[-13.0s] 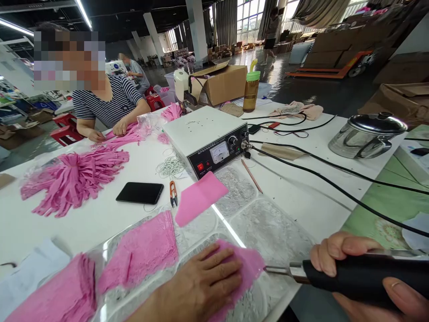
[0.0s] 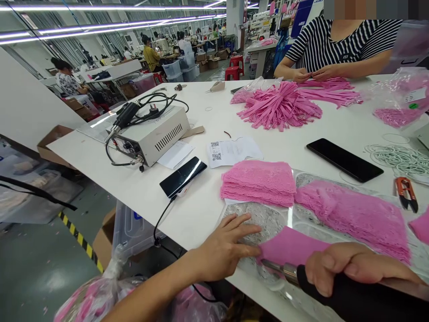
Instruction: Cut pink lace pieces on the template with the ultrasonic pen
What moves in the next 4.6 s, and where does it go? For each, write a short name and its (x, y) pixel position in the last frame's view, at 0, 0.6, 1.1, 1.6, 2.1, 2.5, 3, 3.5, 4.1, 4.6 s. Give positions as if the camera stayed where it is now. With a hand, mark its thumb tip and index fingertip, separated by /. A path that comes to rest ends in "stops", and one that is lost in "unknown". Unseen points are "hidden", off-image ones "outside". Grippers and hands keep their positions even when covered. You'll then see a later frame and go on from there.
black ultrasonic pen: (345, 292) (340, 289) (339, 278) (339, 268) (364, 265) (409, 252) (397, 244) (393, 252) (380, 253) (376, 253)
left hand: (239, 247)/(261, 255) (238, 248)/(259, 258) (238, 250)/(258, 258) (240, 250)/(259, 258) (242, 251)/(262, 256) (292, 259)/(296, 251) (289, 260)/(293, 253) (275, 275)/(275, 262) (271, 282)/(272, 267) (270, 281)/(269, 268)

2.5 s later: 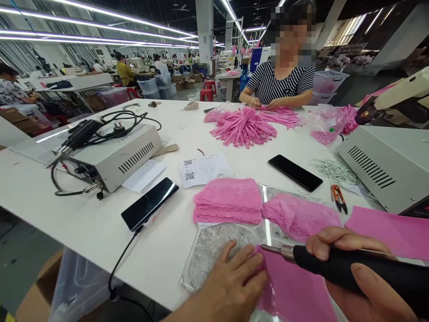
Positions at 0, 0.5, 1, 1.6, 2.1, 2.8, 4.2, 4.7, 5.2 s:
black ultrasonic pen: (345, 266) (337, 259) (335, 267) (328, 268) (325, 270) (324, 284) (417, 282) (386, 270) (391, 271)
left hand: (266, 285)/(268, 274) (264, 286)/(267, 277) (251, 311)/(250, 293) (248, 320)/(248, 300) (246, 321)/(246, 302) (245, 319)/(246, 303) (238, 271)/(253, 265) (249, 268)/(264, 262) (247, 266)/(263, 259)
right hand: (346, 254)/(340, 248) (337, 249)/(332, 246) (350, 262)/(335, 250) (344, 266)/(333, 254) (336, 267)/(325, 258) (346, 285)/(330, 267) (413, 264)/(413, 261) (379, 255)/(371, 248) (370, 252)/(363, 250)

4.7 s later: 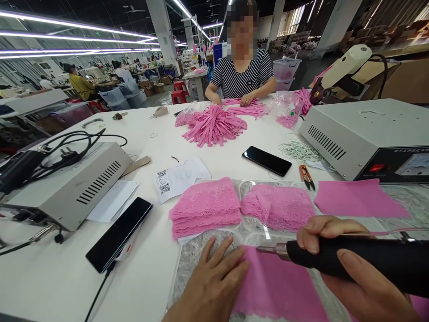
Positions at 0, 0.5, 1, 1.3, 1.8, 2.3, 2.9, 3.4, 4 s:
black ultrasonic pen: (342, 257) (346, 257) (380, 259) (380, 258) outside outside outside outside outside
left hand: (236, 277)/(249, 266) (235, 275)/(248, 262) (233, 274)/(247, 261) (233, 272)/(247, 262) (237, 275)/(244, 259) stops
right hand: (334, 243)/(328, 236) (328, 241)/(322, 240) (379, 249)/(370, 243) (366, 244)/(354, 239) outside/(423, 240) (421, 246)/(409, 242) outside outside outside

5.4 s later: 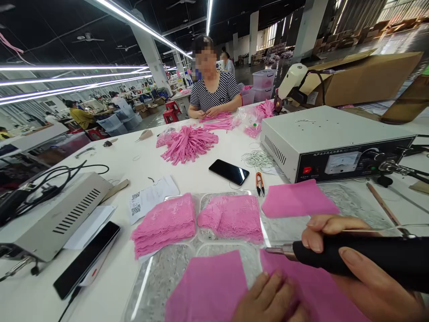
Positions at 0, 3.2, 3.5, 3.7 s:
black ultrasonic pen: (347, 256) outside outside outside
right hand: (336, 241)/(330, 238) outside/(393, 250) outside outside

